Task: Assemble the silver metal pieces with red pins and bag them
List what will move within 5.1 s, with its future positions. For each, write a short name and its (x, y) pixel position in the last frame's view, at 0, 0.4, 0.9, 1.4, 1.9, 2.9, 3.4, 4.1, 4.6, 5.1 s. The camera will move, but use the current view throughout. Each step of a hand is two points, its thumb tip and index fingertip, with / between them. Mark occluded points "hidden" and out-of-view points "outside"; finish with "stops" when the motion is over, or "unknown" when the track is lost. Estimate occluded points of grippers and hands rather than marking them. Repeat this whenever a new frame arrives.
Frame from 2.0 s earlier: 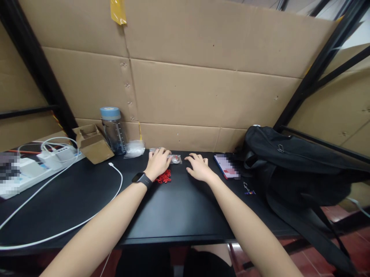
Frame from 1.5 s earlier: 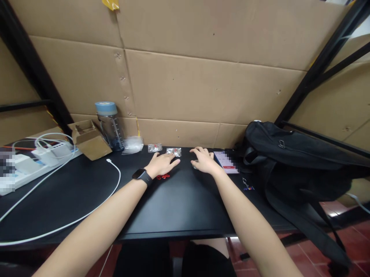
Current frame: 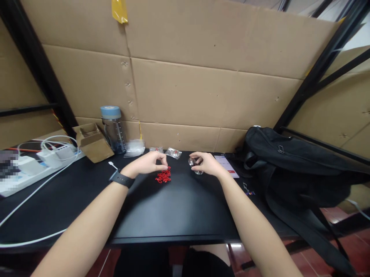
silver metal disc: (192, 162) (180, 158) (179, 158) (179, 159) (179, 159) (183, 177) stops
red pin: (168, 167) (176, 160) hidden hidden hidden (184, 176) stops
silver metal disc: hidden hidden hidden hidden hidden hidden (199, 167) (182, 156) (179, 160) (181, 162)
left hand: (168, 169)/(165, 168) (177, 161)/(177, 161) (178, 158)/(179, 160) (178, 159)/(179, 160) (177, 159)/(179, 159) (172, 168)/(174, 169) (170, 181)/(170, 177) (178, 161)/(176, 160) (176, 162)/(179, 162) (178, 162)/(179, 163)
right hand: (193, 170)/(190, 157) (181, 169)/(181, 155) (178, 168)/(181, 154) (178, 168)/(181, 155) (178, 169)/(182, 155) (190, 172)/(188, 168) (200, 173)/(196, 168) (184, 164)/(183, 152) (179, 168)/(180, 155) (183, 162)/(181, 161)

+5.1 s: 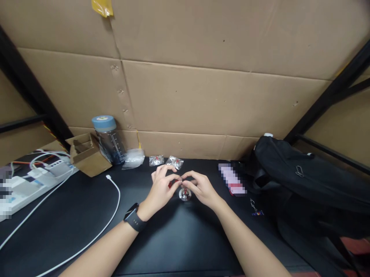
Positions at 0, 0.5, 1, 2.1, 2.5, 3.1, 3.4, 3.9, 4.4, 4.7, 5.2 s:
silver metal disc: (185, 194) (185, 194) (185, 194) (185, 194) (185, 194) (185, 194) (184, 195) (190, 171) (181, 180) stops
red pin: (186, 192) (186, 192) (186, 192) hidden hidden hidden hidden (193, 172) (183, 180) stops
silver metal disc: (182, 181) (182, 181) (181, 180) (185, 185) (177, 183) (179, 184) (178, 182) (172, 172) (179, 180) stops
left hand: (179, 181)/(180, 181) (179, 181)/(181, 183) (178, 180)/(179, 181) (178, 187)/(185, 172) (180, 188)/(181, 177) (180, 186)/(181, 186) (176, 180)/(176, 184) (170, 171)/(170, 172) (178, 178)/(179, 180) (178, 180)/(179, 181) (173, 176)/(175, 177)
right hand: (184, 183)/(183, 180) (184, 183)/(184, 181) (182, 186)/(182, 177) (185, 186)/(187, 186) (187, 185)/(187, 186) (185, 187)/(184, 186) (187, 194)/(184, 194) (196, 171)/(193, 172) (184, 179)/(183, 179) (184, 179)/(183, 172) (180, 186)/(181, 174)

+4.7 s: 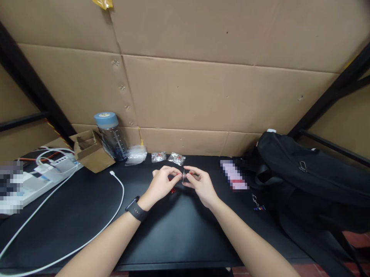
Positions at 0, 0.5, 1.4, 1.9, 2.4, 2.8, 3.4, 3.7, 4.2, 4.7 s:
silver metal disc: (184, 176) (185, 175) (197, 165) (201, 173) (199, 190) (198, 188) (188, 185) stops
red pin: (187, 176) (188, 176) (201, 167) (204, 171) (200, 188) (199, 185) (189, 182) (185, 182) stops
silver metal disc: (183, 176) (184, 175) (196, 165) (200, 175) (198, 191) (197, 189) (187, 187) stops
red pin: hidden (180, 177) (192, 166) hidden hidden hidden hidden hidden hidden hidden
small clear plastic bag: hidden hidden (164, 156) (191, 179) (187, 176) (186, 178) (183, 175) stops
left hand: (181, 175)/(182, 176) (176, 172)/(177, 173) (166, 164)/(168, 164) (190, 196)/(195, 192) (187, 196)/(193, 187) (182, 200)/(190, 198) (181, 203)/(191, 197) (177, 200)/(189, 195) (175, 199)/(187, 196) (174, 197)/(187, 199)
right hand: (186, 174)/(185, 168) (183, 181)/(184, 169) (195, 170)/(196, 160) (199, 180)/(197, 170) (198, 199)/(198, 191) (193, 197)/(196, 191) (190, 190)/(190, 182) (188, 188)/(191, 182) (191, 189)/(191, 180) (192, 193)/(188, 178)

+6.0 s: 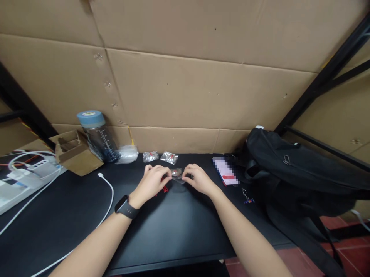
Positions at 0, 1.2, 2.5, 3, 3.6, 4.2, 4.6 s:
small clear plastic bag: (177, 175) (175, 175) (173, 156) stops
silver metal disc: hidden hidden (197, 176) (196, 176) (182, 173) (180, 174) (179, 174)
left hand: (171, 177)/(169, 178) (171, 177)/(173, 175) (155, 168)/(156, 163) (162, 178)/(164, 182) (176, 175)/(174, 174) stops
right hand: (184, 179)/(184, 180) (182, 175)/(177, 176) (184, 158)/(183, 152) (198, 182)/(193, 174) (182, 181)/(181, 164) (178, 185)/(177, 168) (177, 185)/(177, 167)

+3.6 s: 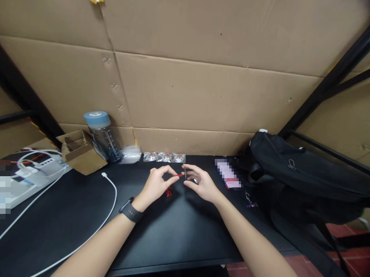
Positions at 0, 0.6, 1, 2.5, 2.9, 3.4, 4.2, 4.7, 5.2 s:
silver metal disc: (185, 175) (183, 176) (182, 176) (180, 185) (187, 193) stops
red pin: (180, 176) (180, 178) (179, 179) (185, 183) (186, 187) (188, 191) stops
silver metal disc: hidden hidden hidden hidden hidden (199, 179) (181, 176) stops
red pin: hidden hidden hidden hidden hidden (172, 180) (176, 179) (179, 178) (181, 178)
left hand: (179, 177)/(177, 176) (177, 176)/(179, 177) (177, 177)/(179, 177) (182, 191)/(185, 181) (167, 179)/(167, 179) (171, 179)/(171, 181) (178, 176)/(180, 178) stops
right hand: (185, 183)/(184, 166) (181, 187)/(181, 170) (181, 187)/(180, 169) (188, 182)/(187, 183) (191, 186)/(190, 187) (199, 184)/(194, 175) (180, 185)/(184, 170) (179, 187)/(184, 176) (186, 179)/(185, 181)

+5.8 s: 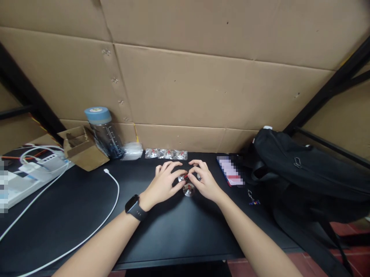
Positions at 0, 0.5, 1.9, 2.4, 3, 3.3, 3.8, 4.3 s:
silver metal disc: (189, 190) (189, 190) (189, 190) (187, 191) (180, 169) (183, 170) (185, 172) (187, 170)
red pin: (190, 188) (190, 188) (190, 188) (184, 179) (177, 169) (179, 171) (182, 174) hidden
silver metal disc: (182, 178) (188, 176) (189, 178) (190, 177) (191, 166) (185, 169) (186, 172) (188, 169)
red pin: (186, 176) (188, 173) (188, 175) (191, 171) (194, 166) (189, 169) (190, 171) (191, 168)
left hand: (184, 181)/(187, 173) (168, 178)/(168, 178) (176, 170)/(180, 169) (189, 188)/(188, 190) (177, 168)/(176, 171) (180, 169)/(180, 170) (178, 168)/(178, 169) (168, 169)/(170, 167)
right hand: (190, 175)/(190, 177) (199, 177)/(196, 171) (196, 180)/(183, 178) (196, 176)/(191, 179) (195, 167)/(194, 168) (188, 172)/(189, 171) (189, 175)/(187, 166) (192, 170)/(190, 164)

